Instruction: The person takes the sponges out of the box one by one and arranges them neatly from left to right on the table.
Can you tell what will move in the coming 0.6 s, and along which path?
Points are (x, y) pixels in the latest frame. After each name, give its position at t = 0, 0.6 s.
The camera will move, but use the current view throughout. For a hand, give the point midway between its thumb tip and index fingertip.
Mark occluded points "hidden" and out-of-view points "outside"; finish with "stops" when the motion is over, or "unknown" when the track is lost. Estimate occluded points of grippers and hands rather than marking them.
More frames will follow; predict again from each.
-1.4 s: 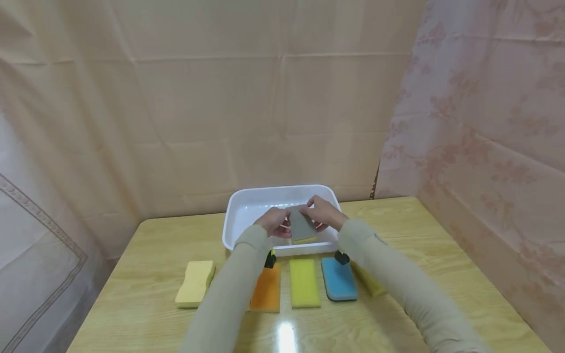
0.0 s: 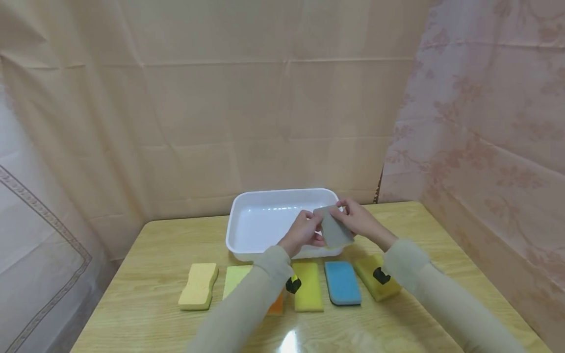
gray and yellow sponge: (335, 227) (354, 230)
left hand: (320, 217) (339, 221)
right hand: (335, 208) (353, 210)

